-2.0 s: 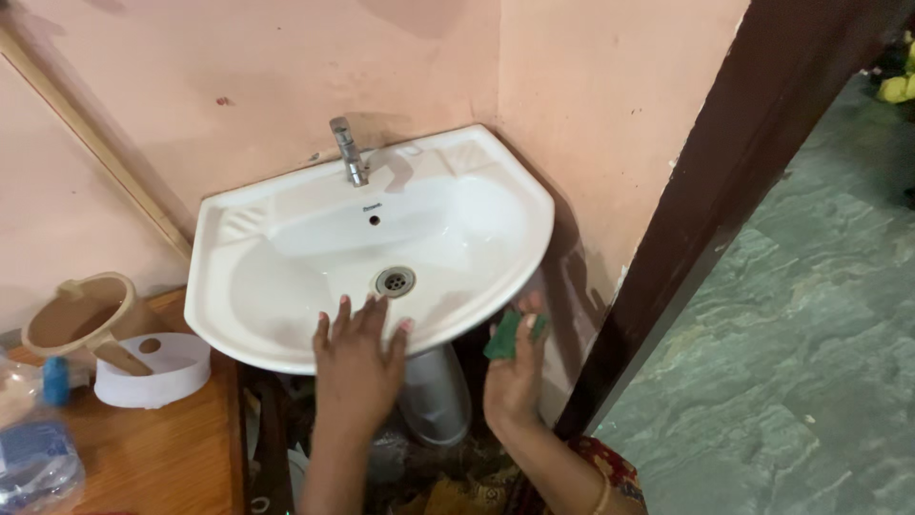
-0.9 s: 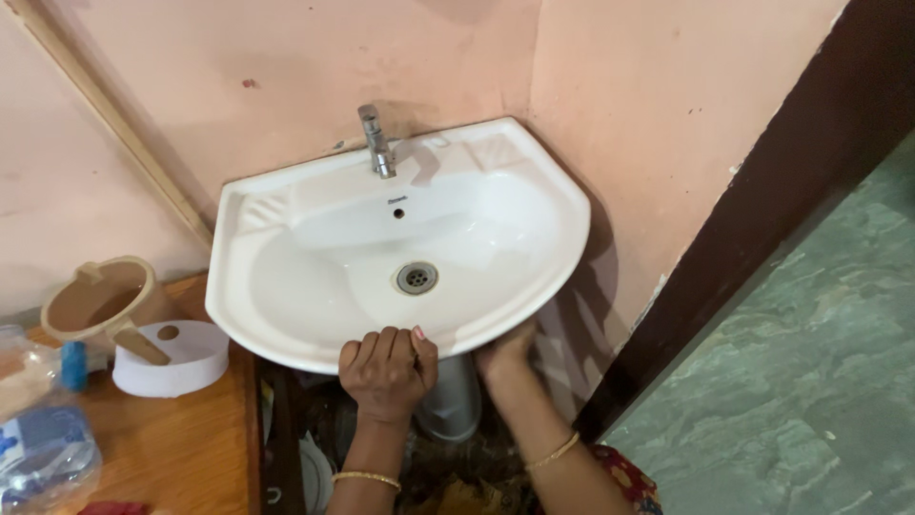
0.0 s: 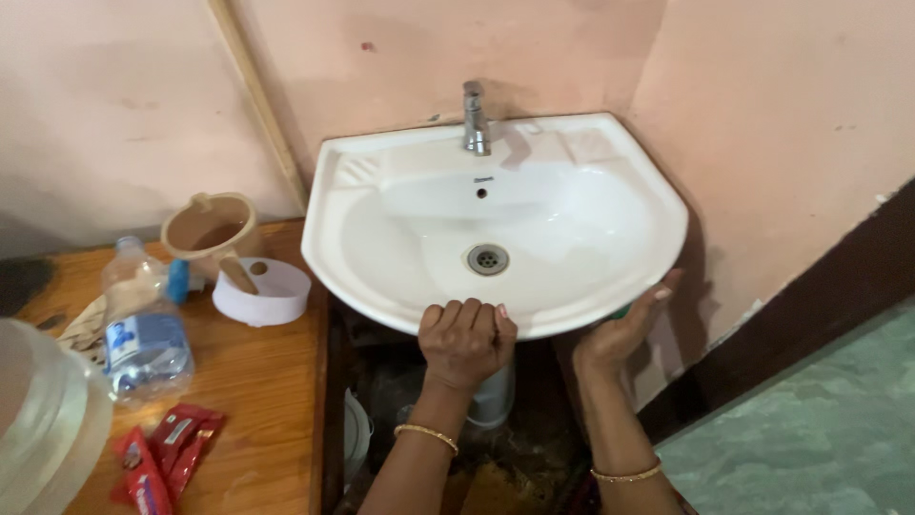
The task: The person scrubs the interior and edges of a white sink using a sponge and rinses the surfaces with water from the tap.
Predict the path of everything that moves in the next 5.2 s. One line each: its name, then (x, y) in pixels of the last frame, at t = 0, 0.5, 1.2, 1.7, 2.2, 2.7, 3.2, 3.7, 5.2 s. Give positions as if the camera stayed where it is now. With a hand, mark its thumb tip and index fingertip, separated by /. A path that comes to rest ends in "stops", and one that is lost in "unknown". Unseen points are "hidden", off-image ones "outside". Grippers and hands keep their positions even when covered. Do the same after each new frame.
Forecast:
green scouring pad: (616, 312) (547, 308) (500, 338) (546, 327) (641, 212) (605, 161) (517, 148) (547, 132) (620, 149)
left hand: (496, 304)/(485, 330) (495, 303)/(484, 331) (434, 324)/(423, 306) (459, 278)/(431, 270) (407, 256)/(373, 221) (383, 250)/(351, 195) stops
right hand: (671, 296)/(672, 266) (559, 295)/(544, 298) (485, 355)/(482, 309) (553, 351)/(534, 325) (609, 247)/(657, 194) (561, 182)/(618, 145) (500, 165)/(522, 156) (516, 150)/(537, 131) (603, 169)/(626, 155)

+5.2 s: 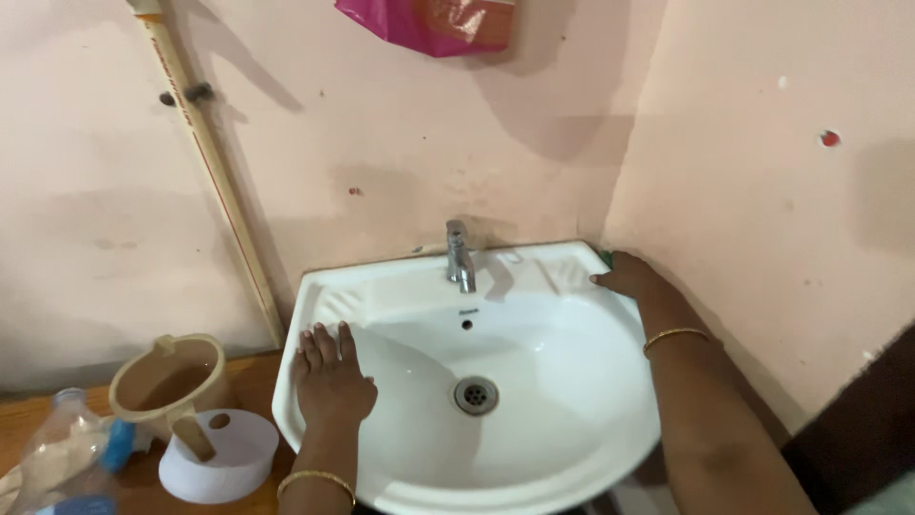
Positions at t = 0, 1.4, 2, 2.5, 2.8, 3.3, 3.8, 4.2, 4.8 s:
green scouring pad: (608, 259) (689, 366) (630, 473) (658, 373) (627, 352) (577, 258) (559, 250) (495, 249) (523, 255)
left hand: (368, 378)/(340, 323) (356, 364)/(344, 312) (357, 362)/(346, 310) (355, 361)/(343, 310) (355, 365)/(342, 316) (361, 370)/(345, 319) (361, 370)/(345, 318) (361, 375)/(345, 315) (406, 314)/(376, 284)
right hand: (593, 279)/(613, 264) (656, 363)/(684, 378) (621, 479)/(630, 479) (667, 382)/(671, 365) (645, 354)/(645, 353) (572, 267)/(583, 264) (548, 263)/(551, 262) (502, 272)/(502, 262) (524, 268)/(523, 256)

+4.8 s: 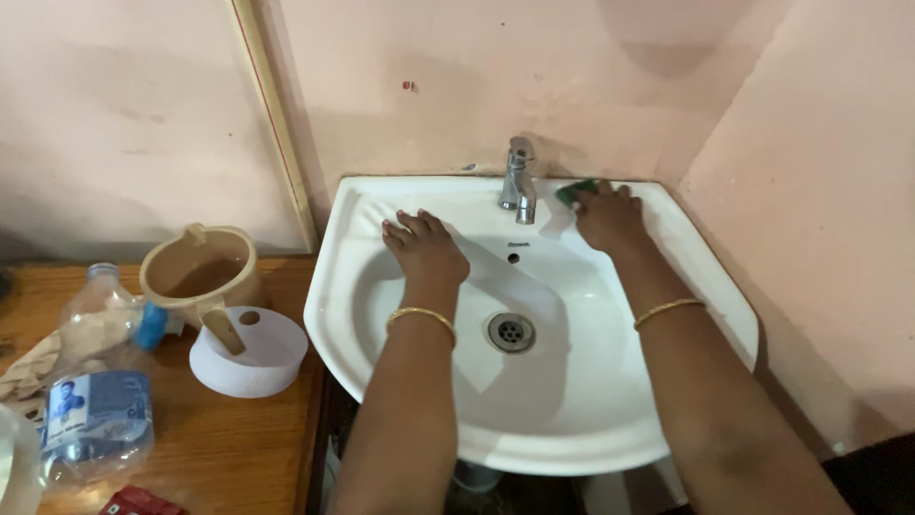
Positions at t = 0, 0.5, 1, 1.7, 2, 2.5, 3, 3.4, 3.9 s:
green scouring pad: (578, 192) (598, 189) (556, 198) (568, 206) (557, 185) (529, 196) (523, 177) (520, 178) (523, 202)
left hand: (444, 242)/(415, 205) (488, 248)/(463, 212) (487, 247)/(466, 211) (488, 231)/(472, 205) (506, 192)/(493, 154) (524, 223)/(530, 196) (510, 244)/(511, 176) (511, 227)/(511, 185) (521, 211)/(518, 199)
right hand: (577, 207)/(577, 194) (599, 214)/(595, 195) (578, 226)/(558, 208) (575, 208)/(570, 195) (570, 178)/(567, 165) (550, 199)/(536, 188) (554, 201)/(522, 168) (552, 203)/(519, 168) (551, 204)/(520, 179)

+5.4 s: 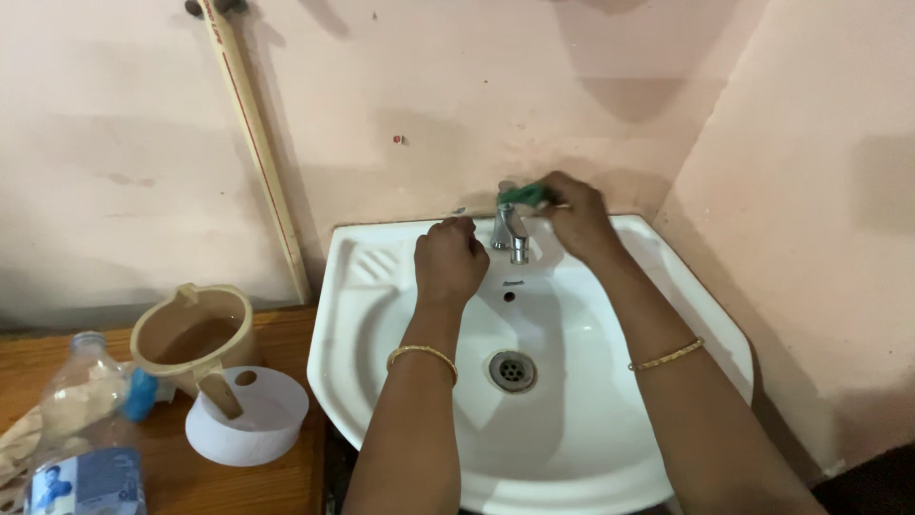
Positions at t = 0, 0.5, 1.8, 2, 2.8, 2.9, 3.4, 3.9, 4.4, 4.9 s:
green scouring pad: (523, 195) (513, 239) (542, 202) (543, 237) (503, 238) (506, 237) (518, 246) (528, 213) stops
left hand: (469, 242)/(469, 242) (502, 240)/(486, 248) (489, 236)/(491, 218) (475, 246)/(476, 228) (507, 257)/(496, 220) (511, 257)/(498, 209) (500, 284)/(491, 233) (498, 276)/(484, 226) stops
right hand: (544, 203)/(541, 193) (533, 215)/(517, 220) (560, 198)/(550, 187) (553, 227)/(542, 220) (533, 232)/(533, 217) (531, 223)/(536, 211) (541, 225)/(542, 217) (538, 230)/(522, 210) (539, 221)/(526, 206) (533, 222)/(519, 214)

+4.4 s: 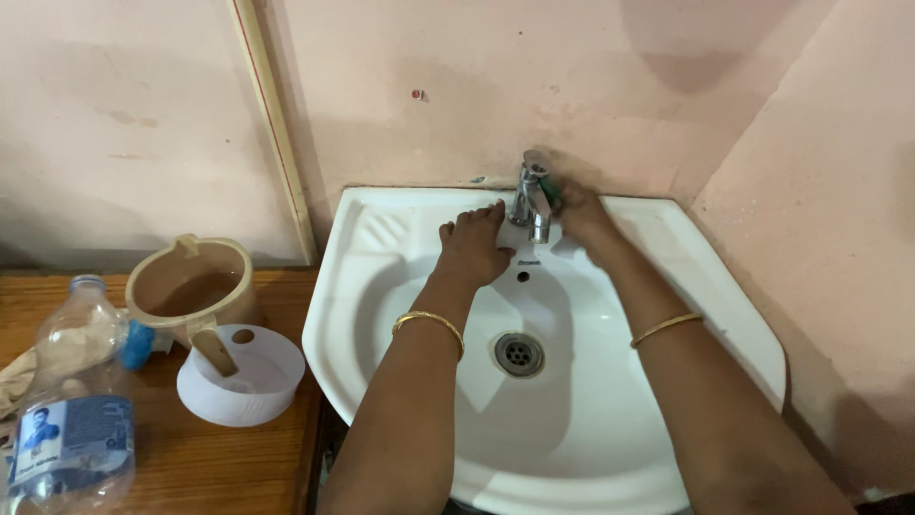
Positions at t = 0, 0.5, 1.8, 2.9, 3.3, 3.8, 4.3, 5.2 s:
green scouring pad: (550, 192) (550, 187) (480, 190) (518, 195) (521, 190) (514, 207) (511, 226) (497, 193)
left hand: (510, 256)/(499, 204) (511, 253)/(498, 202) (480, 205)/(478, 193) (502, 228)/(509, 187) (500, 226)/(510, 179) (494, 238)/(505, 197) (489, 234)/(500, 214) (481, 206)/(486, 192)
right hand: (559, 202)/(548, 185) (553, 202)/(539, 193) (565, 242)/(562, 216) (560, 252)/(559, 219) (559, 253)/(558, 218) (569, 182)/(568, 147) (540, 183)/(529, 162) (546, 233)/(524, 244)

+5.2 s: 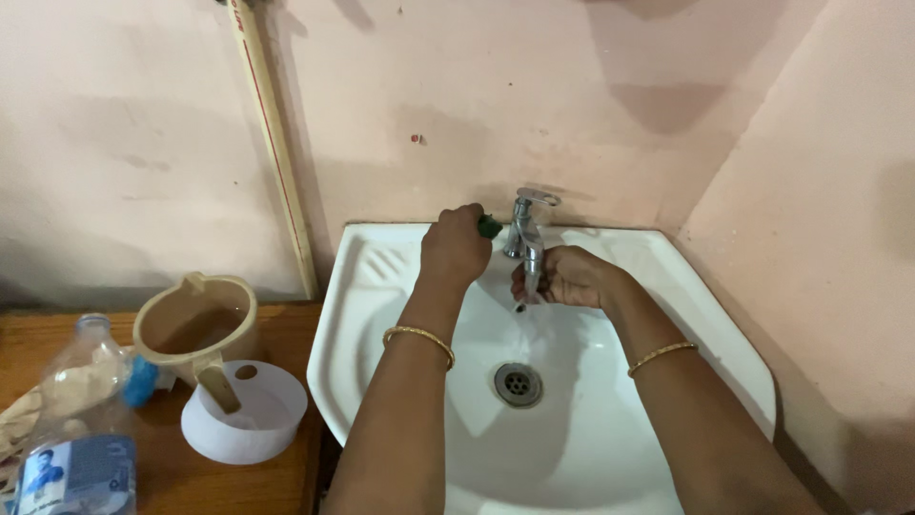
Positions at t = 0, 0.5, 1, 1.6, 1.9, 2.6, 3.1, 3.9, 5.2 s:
green scouring pad: (489, 226) (486, 264) (492, 272) (485, 244) (491, 270) (487, 264) (489, 265) (499, 254) (496, 242)
left hand: (475, 239)/(479, 225) (487, 256)/(487, 236) (489, 261)/(490, 252) (481, 242)/(477, 237) (486, 259)/(489, 248) (482, 254)/(484, 243) (490, 257)/(488, 241) (494, 259)/(493, 253) (492, 253)/(485, 242)
right hand: (538, 264)/(518, 275) (516, 301)/(513, 309) (538, 236)/(521, 235) (515, 305)/(515, 316) (555, 237)/(551, 250) (529, 303)/(523, 318) (521, 305)/(538, 316) (567, 238)/(579, 252) (531, 201)/(546, 206)

